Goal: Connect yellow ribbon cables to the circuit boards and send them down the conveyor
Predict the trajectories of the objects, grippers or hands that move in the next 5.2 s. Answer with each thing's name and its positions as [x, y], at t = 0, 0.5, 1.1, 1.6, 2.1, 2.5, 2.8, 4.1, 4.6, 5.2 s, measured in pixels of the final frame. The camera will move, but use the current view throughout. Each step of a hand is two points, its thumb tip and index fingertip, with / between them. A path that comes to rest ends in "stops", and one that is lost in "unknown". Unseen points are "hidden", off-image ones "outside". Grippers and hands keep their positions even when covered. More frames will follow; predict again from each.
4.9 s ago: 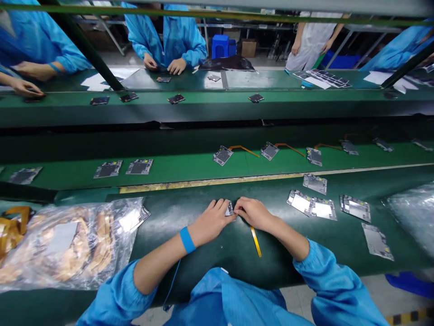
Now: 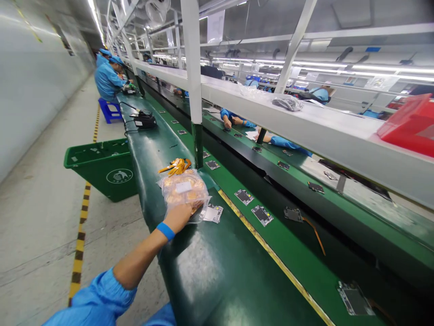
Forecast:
small clear plastic bag: [192, 205] [239, 278] [233, 314] [235, 284] [235, 258] [239, 271] [241, 285] [230, 279] stops
bundle of yellow ribbon cables: [192, 203] [243, 276] [238, 310] [234, 279] [234, 256] [232, 264] [235, 281] [224, 268] stops
left hand: [193, 207]/[196, 203] [226, 273]/[230, 287] [245, 309]/[244, 319] [242, 269]/[244, 274] [232, 246]/[236, 242] [232, 256]/[234, 250] [221, 254]/[221, 247] [254, 305]/[245, 311] [256, 310]/[240, 315] [254, 313]/[236, 316]

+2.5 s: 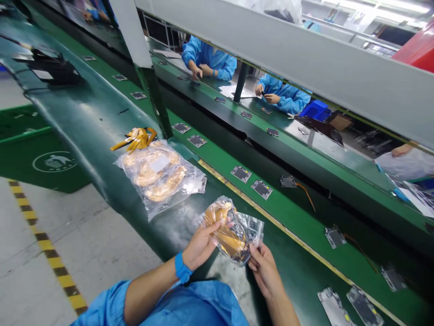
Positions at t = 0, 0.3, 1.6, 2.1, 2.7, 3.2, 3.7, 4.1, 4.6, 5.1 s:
small clear plastic bag: [232, 231] [235, 242] [224, 240] [223, 240] [222, 241] [232, 237] [231, 239] [237, 239] [241, 240] [242, 237]
bundle of yellow ribbon cables: [224, 227] [229, 240] [217, 233] [218, 233] [218, 234] [228, 233] [225, 235] [232, 236] [239, 235] [240, 235]
left hand: [223, 221]/[225, 214] [212, 222]/[211, 215] [248, 254]/[241, 260] [251, 259]/[237, 265] [250, 261]/[234, 267] [241, 249]/[224, 259] [255, 263]/[237, 274] [231, 265]/[223, 279] [243, 244]/[244, 245] [249, 264]/[242, 269]
right hand: [251, 244]/[250, 246] [260, 254]/[258, 262] [245, 265]/[243, 274] [238, 264]/[241, 275] [244, 262]/[240, 276] [261, 253]/[258, 260] [249, 265]/[238, 250] [252, 247]/[243, 249] [240, 255]/[239, 247] [240, 268]/[245, 258]

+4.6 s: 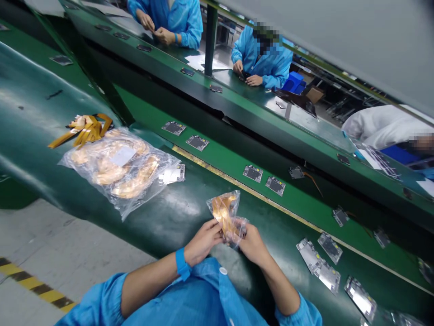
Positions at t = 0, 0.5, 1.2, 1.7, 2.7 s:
small clear plastic bag: [227, 218] [228, 215] [227, 232] [232, 238] [224, 243]
bundle of yellow ribbon cables: [224, 215] [226, 214] [223, 227] [229, 230] [229, 243]
left hand: [228, 221]/[231, 222] [235, 238]/[231, 242] [237, 249]/[219, 259] [237, 254]/[219, 264] [218, 215]/[221, 219]
right hand: [226, 232]/[226, 225] [229, 242]/[233, 232] [233, 268]/[231, 251] [239, 270]/[238, 251] [248, 283]/[240, 275]

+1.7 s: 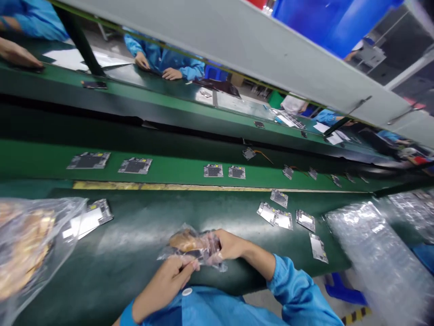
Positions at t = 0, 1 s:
small clear plastic bag: [192, 248] [185, 259]
bundle of yellow ribbon cables: [186, 243] [192, 255]
left hand: [200, 262]/[187, 283] [166, 237]/[175, 237]
right hand: [206, 275]/[205, 255] [221, 278]/[212, 277]

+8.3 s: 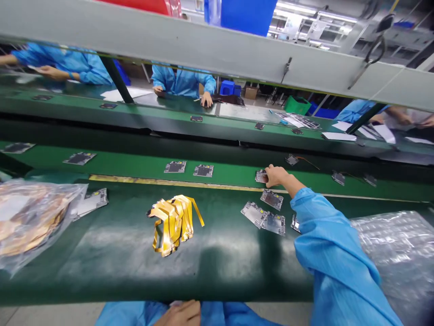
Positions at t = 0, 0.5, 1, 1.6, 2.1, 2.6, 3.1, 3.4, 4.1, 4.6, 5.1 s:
grey circuit board: [262, 177] [276, 219] [279, 226] stops
grey circuit board: [203, 170] [203, 170] [203, 170] [214, 174] [233, 221] [237, 231] stops
grey circuit board: [175, 167] [175, 167] [175, 167] [188, 166] [193, 168] [186, 161] [119, 128] [87, 205] [64, 245] [58, 248] [58, 248]
right hand: [268, 184]/[268, 173] [279, 224]/[277, 209] [242, 196]/[241, 187] [224, 184]/[223, 169] [245, 231]/[238, 207] [111, 308]/[127, 269] outside outside [112, 315]/[111, 287] [143, 262]/[143, 251] outside/[68, 298]

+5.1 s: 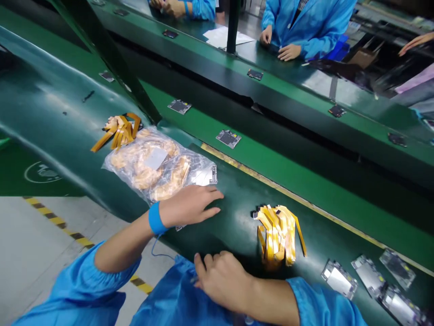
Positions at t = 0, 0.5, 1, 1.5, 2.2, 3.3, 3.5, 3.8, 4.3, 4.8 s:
bundle of yellow ribbon cables: [277, 234] [277, 232] [269, 236] [266, 239] [274, 235] [278, 236] [276, 238] [270, 233] [272, 236] [269, 237]
grey circuit board: [229, 139] [238, 142] [240, 144] [245, 146] [283, 154] [283, 154] [283, 154] [283, 154] [278, 160] [279, 160]
left hand: [219, 208]/[222, 200] [234, 144]/[241, 140] [230, 151]/[245, 140] [235, 152]/[249, 142] [280, 198]/[285, 187] [283, 225]/[285, 225] [288, 229]/[292, 229] [276, 200]/[287, 192] [260, 167]/[273, 158] [260, 163]/[275, 157]
right hand: [194, 286]/[197, 257] [266, 230]/[257, 226] [286, 213]/[281, 213] [277, 213]/[273, 212] [289, 211]/[293, 219] [332, 256]/[317, 245] [300, 237]/[297, 240] [290, 231]/[292, 243] [304, 237]/[298, 243] [286, 211]/[282, 214]

